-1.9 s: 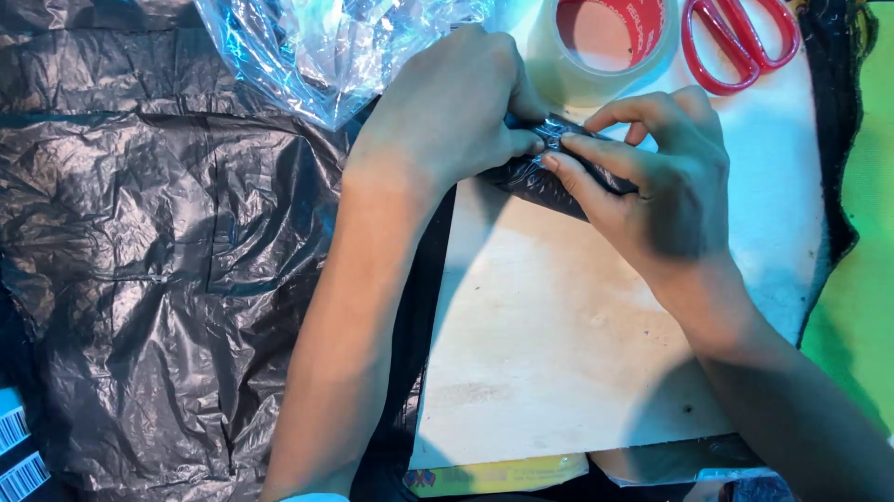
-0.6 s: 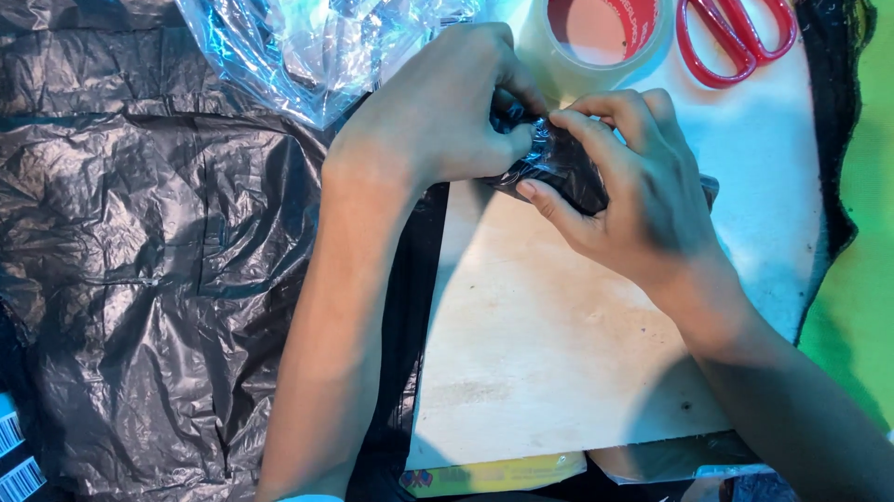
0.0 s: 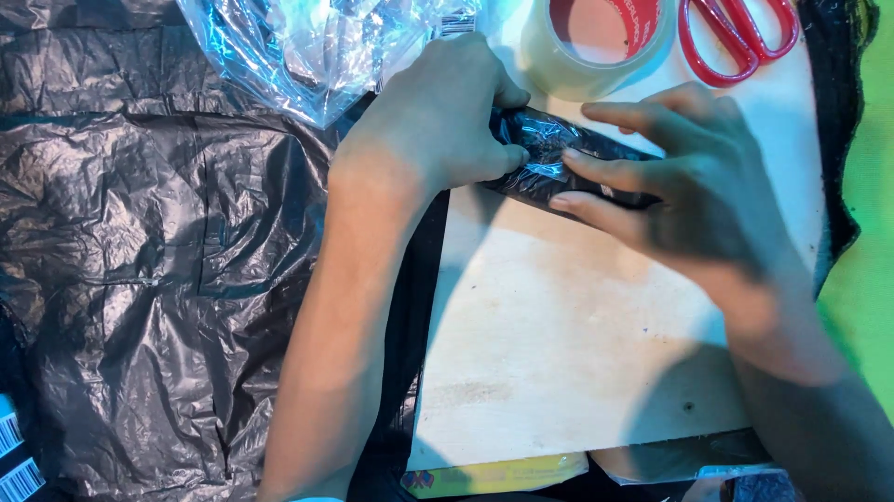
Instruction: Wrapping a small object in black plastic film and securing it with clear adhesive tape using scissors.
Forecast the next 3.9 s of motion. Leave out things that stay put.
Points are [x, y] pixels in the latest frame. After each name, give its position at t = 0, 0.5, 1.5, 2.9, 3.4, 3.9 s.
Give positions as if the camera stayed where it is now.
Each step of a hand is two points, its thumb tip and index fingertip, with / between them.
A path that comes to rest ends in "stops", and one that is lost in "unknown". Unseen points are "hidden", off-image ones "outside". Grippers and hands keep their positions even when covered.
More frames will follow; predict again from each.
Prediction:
black plastic-wrapped package: [545, 159] [558, 171] [578, 183] [486, 168] [485, 163] [498, 155]
left hand: [521, 154]/[525, 117] [552, 195]/[563, 109] [605, 174]/[592, 134] [426, 81]/[469, 76] [427, 86]/[457, 65] [448, 96]/[477, 74]
right hand: [563, 205]/[571, 151] [610, 215]/[624, 165] [606, 118]/[655, 163] [562, 309]/[566, 151] [527, 284]/[584, 131] [575, 221]/[579, 166]

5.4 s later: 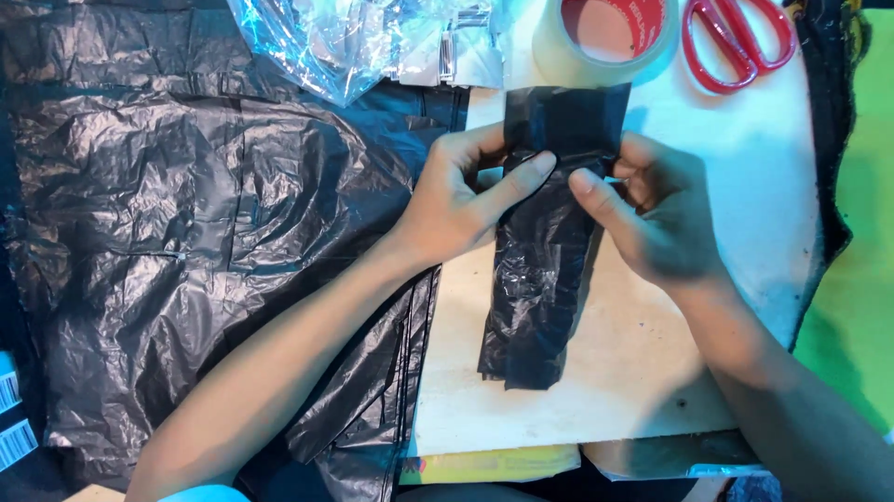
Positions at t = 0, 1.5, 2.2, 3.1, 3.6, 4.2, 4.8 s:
black plastic-wrapped package: [548, 237] [551, 258] [548, 280] [560, 270] [558, 299] [557, 278] [547, 272]
left hand: [546, 164]/[566, 149] [547, 158]/[491, 199] [545, 146]/[485, 199] [564, 218]/[551, 137] [573, 274]/[577, 155] [565, 227]/[566, 112] [564, 170]/[527, 103]
right hand: [576, 178]/[576, 170] [603, 145]/[603, 165] [570, 178]/[574, 180] [611, 147]/[621, 132] [581, 174]/[600, 140] [727, 111]/[642, 118] [573, 162]/[611, 123]

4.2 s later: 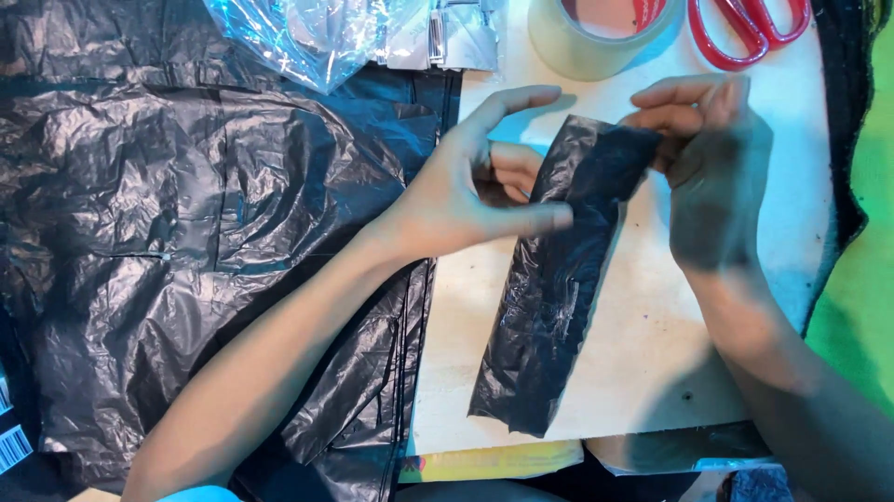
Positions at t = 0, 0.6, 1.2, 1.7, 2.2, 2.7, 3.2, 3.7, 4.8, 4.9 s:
black plastic-wrapped package: [556, 273] [545, 267] [544, 267] [544, 257] [541, 261] [539, 261] [541, 261] [540, 262] [542, 270] [542, 270]
left hand: [563, 220]/[563, 97] [561, 160]/[521, 88] [543, 143]/[527, 120] [540, 140]/[513, 109] [530, 125]/[511, 101] [523, 121]/[512, 101] [532, 132]/[504, 141] [528, 145]/[542, 119] [539, 174]/[544, 161] [540, 177]/[543, 163]
right hand: [736, 92]/[644, 102] [572, 151]/[611, 108] [560, 177]/[560, 140] [564, 156]/[601, 132] [560, 157]/[583, 151] [559, 158]/[564, 145] [569, 130]/[599, 113] [557, 157]/[566, 140] [572, 161]/[565, 138] [578, 157]/[565, 140]

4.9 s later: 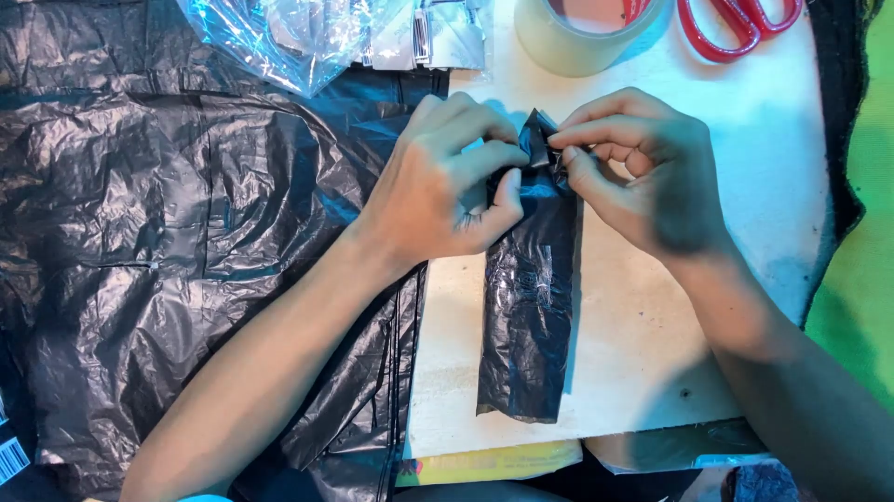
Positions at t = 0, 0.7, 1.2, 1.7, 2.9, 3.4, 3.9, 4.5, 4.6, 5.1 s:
black plastic-wrapped package: [531, 268] [540, 258] [539, 264] [531, 267] [528, 256] [530, 254] [524, 249] [518, 256] [520, 253] [527, 220]
left hand: [524, 173]/[528, 159] [557, 223]/[555, 166] [556, 214]/[548, 162] [543, 166]/[530, 142] [502, 120]/[515, 110] [509, 129]/[495, 81] [503, 116]/[489, 80] [507, 122]/[493, 88] [506, 114]/[497, 89] [520, 136]/[482, 61]
right hand: [564, 152]/[551, 135] [572, 121]/[574, 97] [563, 169]/[567, 103] [543, 174]/[557, 91] [551, 173]/[556, 95] [545, 152]/[560, 91] [540, 146]/[597, 69] [482, 238]/[504, 172] [510, 196]/[511, 158] [556, 165]/[544, 143]

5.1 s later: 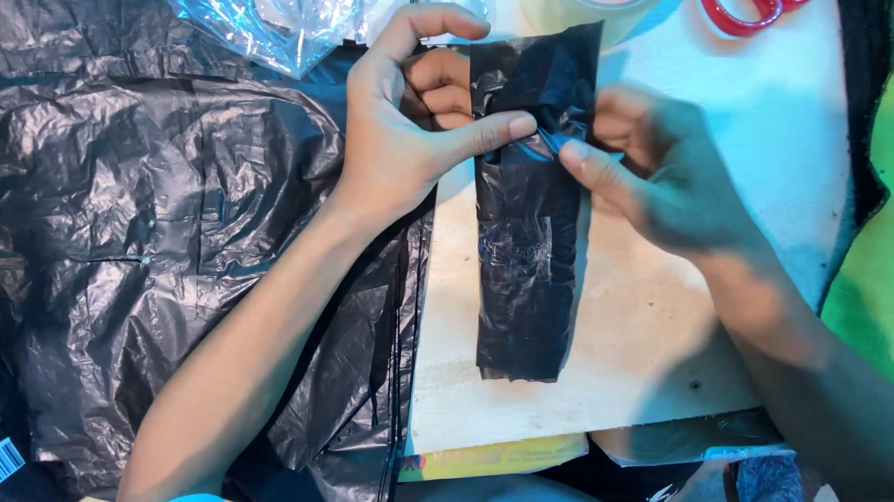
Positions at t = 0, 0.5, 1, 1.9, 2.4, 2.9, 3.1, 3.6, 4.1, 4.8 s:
black plastic-wrapped package: [531, 212] [542, 208] [544, 220] [544, 207] [541, 205] [536, 237] [533, 242] [524, 251] [525, 253] [521, 245]
left hand: [523, 123]/[482, 42] [533, 135]/[442, 164] [531, 131]/[504, 166] [520, 119]/[504, 53] [529, 130]/[448, 166] [526, 136]/[507, 158] [529, 131]/[478, 164] [528, 120]/[512, 161] [528, 117]/[513, 158] [489, 95]/[514, 79]
right hand: [561, 153]/[548, 131] [578, 133]/[617, 175] [590, 126]/[603, 166] [577, 109]/[596, 156] [575, 137]/[584, 160] [547, 155]/[602, 179] [559, 131]/[602, 95] [529, 170]/[561, 141] [570, 121]/[600, 97] [528, 141]/[522, 121]

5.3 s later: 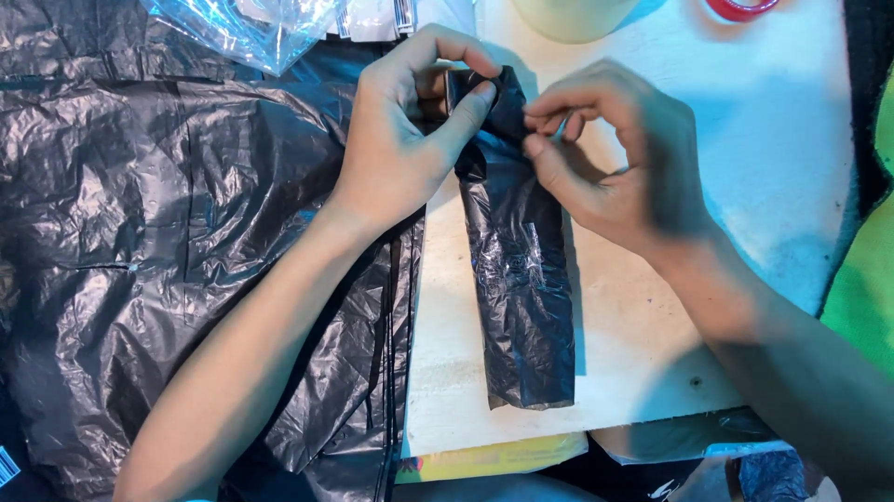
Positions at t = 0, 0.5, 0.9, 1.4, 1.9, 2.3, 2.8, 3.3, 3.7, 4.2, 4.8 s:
left hand: [490, 88]/[491, 75] [490, 99]/[492, 71] [486, 77]/[507, 75] [494, 80]/[479, 63] [507, 93]/[498, 65] [507, 94]/[459, 82] [520, 112]/[511, 69] [520, 108]/[524, 46] [511, 108]/[512, 42] [510, 109]/[502, 54] [506, 103]/[509, 64]
right hand: [529, 130]/[535, 112] [539, 118]/[528, 103] [541, 125]/[522, 110] [530, 134]/[522, 130] [517, 150]/[539, 103] [537, 131]/[549, 84] [538, 106]/[551, 90] [544, 107]/[553, 93] [538, 120]/[545, 93] [530, 120]/[555, 98] [526, 106]/[540, 84]

